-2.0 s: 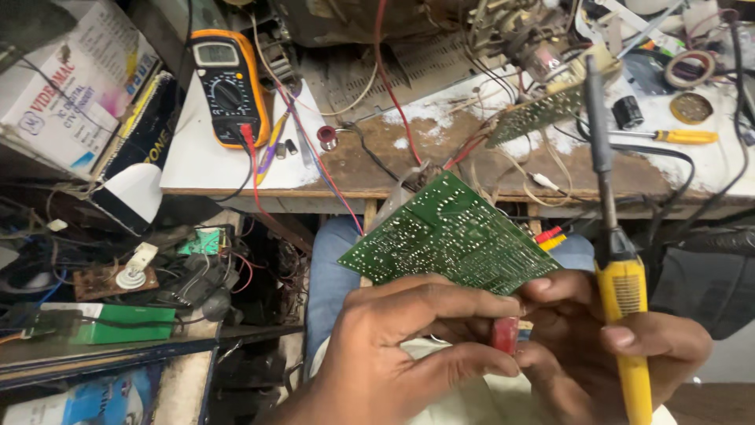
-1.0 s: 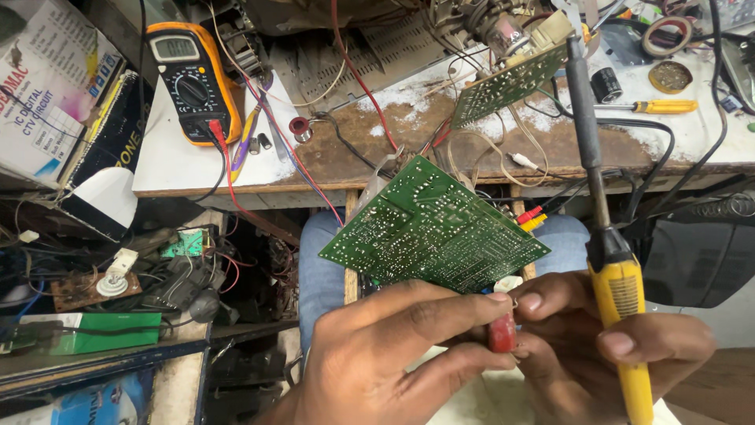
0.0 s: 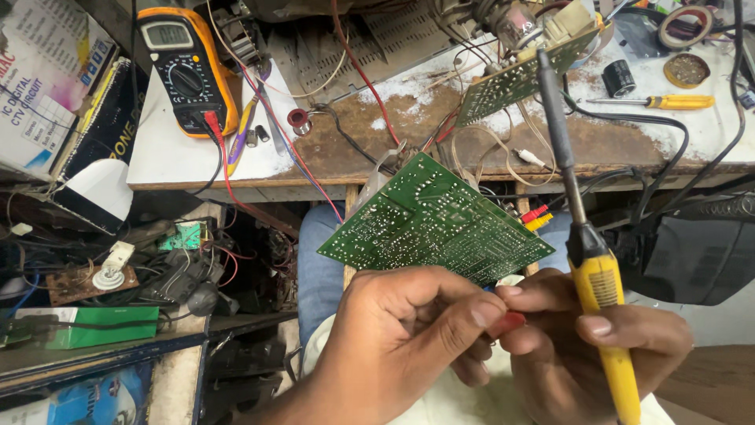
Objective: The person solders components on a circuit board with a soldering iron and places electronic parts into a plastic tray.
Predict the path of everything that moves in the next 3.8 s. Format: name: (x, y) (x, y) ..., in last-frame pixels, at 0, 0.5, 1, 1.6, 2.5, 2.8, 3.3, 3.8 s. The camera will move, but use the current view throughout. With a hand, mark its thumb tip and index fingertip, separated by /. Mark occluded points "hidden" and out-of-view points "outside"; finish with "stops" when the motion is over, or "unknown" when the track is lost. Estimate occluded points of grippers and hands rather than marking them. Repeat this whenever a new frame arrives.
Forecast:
yellow soldering iron: (591, 255) (590, 246) (578, 244) (594, 263) (574, 228) (673, 279) (638, 218) (638, 213)
large green circuit board: (433, 226) (433, 226) (433, 226) (433, 226) (442, 220) (449, 223) (462, 243) (467, 231)
red film capacitor: (507, 323) (505, 291) (499, 294) (331, 145) (332, 136) stops
left hand: (482, 305)/(501, 317) (482, 304)/(500, 290) (471, 290)/(494, 295) (323, 144)/(327, 145) (382, 153)/(382, 162) (334, 175)/(351, 178) (348, 230)/(355, 225) (439, 288)/(420, 245)
right hand: (526, 328)/(603, 314) (536, 309)/(602, 300) (525, 311)/(584, 296) (538, 291)/(576, 291) (510, 255)/(551, 247) (555, 276)/(616, 280) (527, 243)/(596, 244) (525, 235)/(598, 238)

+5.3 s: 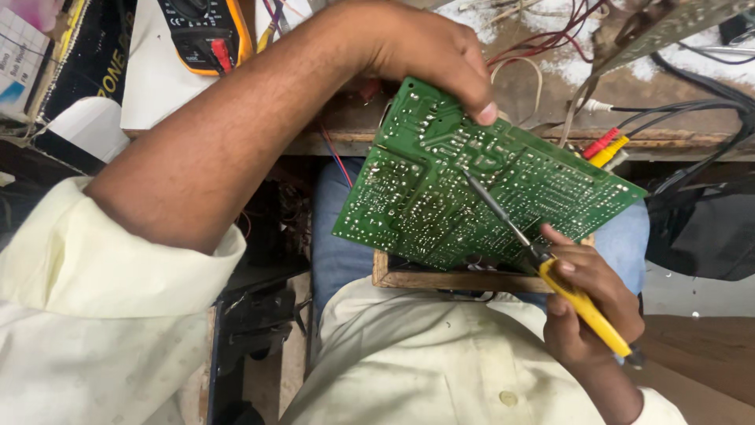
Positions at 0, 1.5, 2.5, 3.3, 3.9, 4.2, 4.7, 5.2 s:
yellow soldering iron: (546, 263) (556, 243) (556, 248) (577, 242) (572, 236) stops
left hand: (487, 122)/(454, 128) (514, 143)/(481, 144) (524, 143)/(490, 142) (507, 118)/(496, 136) (489, 131)/(492, 142) (490, 133)/(493, 141) (490, 135)/(490, 147) (491, 136)/(491, 147)
right hand: (562, 296)/(566, 266) (574, 269)/(574, 244) (572, 272)/(574, 248) (597, 277)/(597, 248) (590, 264)/(589, 237) (593, 263)/(594, 230) (593, 257)/(587, 224) (588, 259)/(592, 230)

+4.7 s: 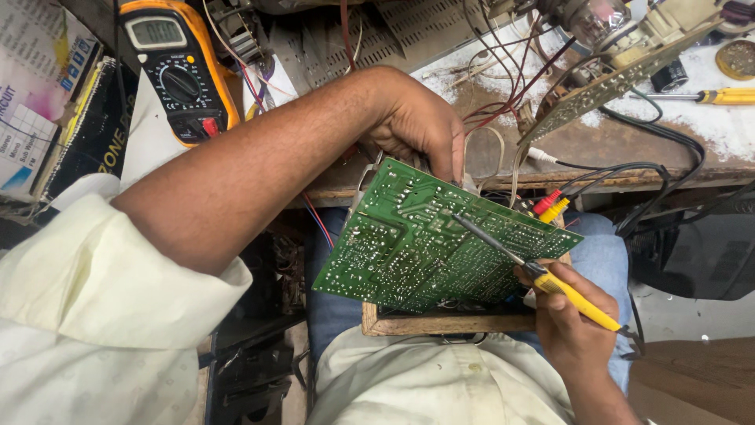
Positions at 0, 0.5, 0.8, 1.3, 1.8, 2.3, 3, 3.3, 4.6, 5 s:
yellow soldering iron: (539, 276) (538, 276) (540, 278) (540, 278) (543, 280) (549, 281) outside outside outside outside
large green circuit board: (432, 242) (432, 244) (433, 244) (433, 244) (435, 246) (437, 247) (435, 250) (435, 250) (482, 239) (482, 239)
red film capacitor: hidden hidden hidden hidden hidden hidden hidden hidden (526, 214) (588, 304)
left hand: (447, 193)/(449, 203) (448, 194)/(451, 203) (451, 195)/(452, 205) (451, 191)/(453, 198) (448, 192)/(451, 199) (449, 193)/(451, 200) (440, 201)/(444, 209) (444, 198)/(443, 206) (501, 225)/(513, 210) (570, 307)/(586, 279)
right hand: (560, 300)/(551, 267) (556, 302)/(556, 273) (554, 303)/(555, 274) (558, 304)/(556, 275) (563, 306)/(559, 278) (576, 306)/(565, 274) outside outside (697, 303)/(727, 290) (588, 336)/(729, 339)

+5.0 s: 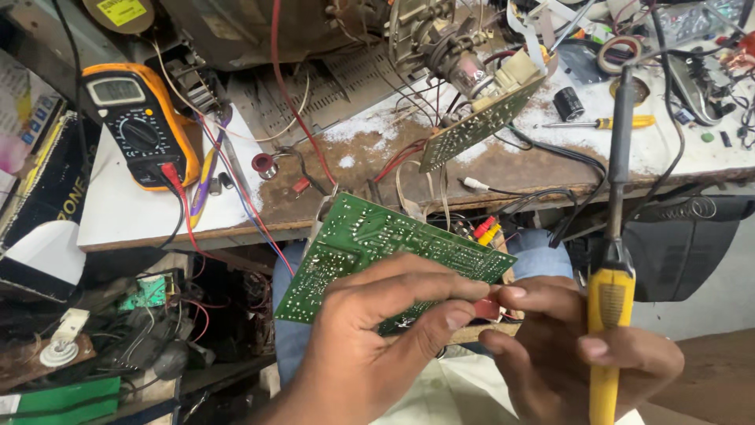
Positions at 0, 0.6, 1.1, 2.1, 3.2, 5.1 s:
yellow soldering iron: (613, 267) (579, 256) (591, 262) (616, 270) (588, 270) hidden
red film capacitor: (486, 309) (487, 322) (494, 328) (505, 346) (500, 343) (258, 207)
left hand: (465, 312)/(475, 287) (478, 328)/(475, 302) (489, 356)/(501, 296) (494, 361)/(525, 325) (492, 357)/(492, 333) (251, 212)/(239, 196)
right hand: (496, 339)/(597, 329) (513, 340)/(587, 319) (522, 340)/(601, 331) (533, 357)/(614, 343) (522, 347)/(592, 340) unknown

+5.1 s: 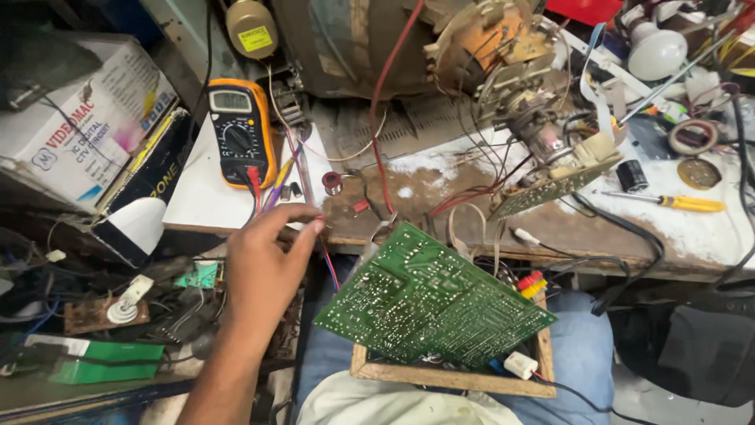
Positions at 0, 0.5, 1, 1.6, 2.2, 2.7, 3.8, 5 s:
large green circuit board: (431, 301) (431, 301) (431, 304) (445, 211) (470, 223) stops
red film capacitor: (321, 220) (330, 206) stops
grey plastic tray: hidden hidden hidden outside outside outside (442, 420) (424, 391)
black tape roll with yellow core: hidden hidden hidden hidden outside outside (505, 393) (401, 301)
left hand: (317, 223)/(310, 208) (326, 218)/(324, 207) (349, 270)/(352, 248) (363, 200)/(385, 196) (350, 145)/(362, 143) (335, 141)/(340, 141) (356, 407)/(357, 380) (373, 362)/(383, 328)

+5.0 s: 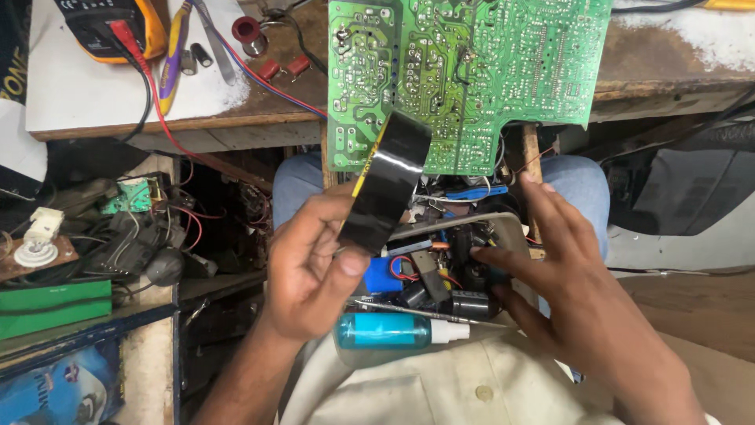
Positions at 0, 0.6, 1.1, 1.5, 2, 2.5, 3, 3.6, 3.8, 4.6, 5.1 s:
black tape roll with yellow core: (387, 183) (356, 175) (353, 182) (348, 187) (343, 147) (392, 122) (398, 116) (396, 119) (401, 120) (408, 120) (404, 114)
black cylindrical capacitor: (472, 306) (533, 300) (557, 288) (519, 303) hidden hidden hidden hidden hidden hidden hidden
teal spray bottle: (398, 331) (398, 331) (398, 331) (398, 331) (398, 331) (390, 315) (410, 315) (399, 316) (417, 308) (436, 256) (372, 264)
blue battery pack: (380, 274) (380, 274) (380, 274) (380, 274) (380, 274) (413, 244) (401, 247) (412, 250) (420, 248) (356, 247) (356, 247)
left hand: (360, 255)/(368, 211) (340, 252)/(351, 218) (338, 260)/(351, 220) (332, 262)/(348, 219) (297, 246)/(337, 200) (314, 232)/(344, 173) (313, 231)/(342, 171) (310, 233)/(341, 172) (309, 239)/(340, 173) (311, 236)/(341, 179) (328, 224)/(347, 181)
right hand: (502, 294)/(482, 254) (551, 321)/(555, 280) (565, 306)/(576, 267) (548, 318)/(521, 282) (404, 354)/(366, 310) (412, 343)/(404, 295) (439, 340)/(408, 292) (426, 302)/(424, 271) (450, 280)/(459, 269) (467, 283)/(451, 264) (424, 300)/(388, 279)

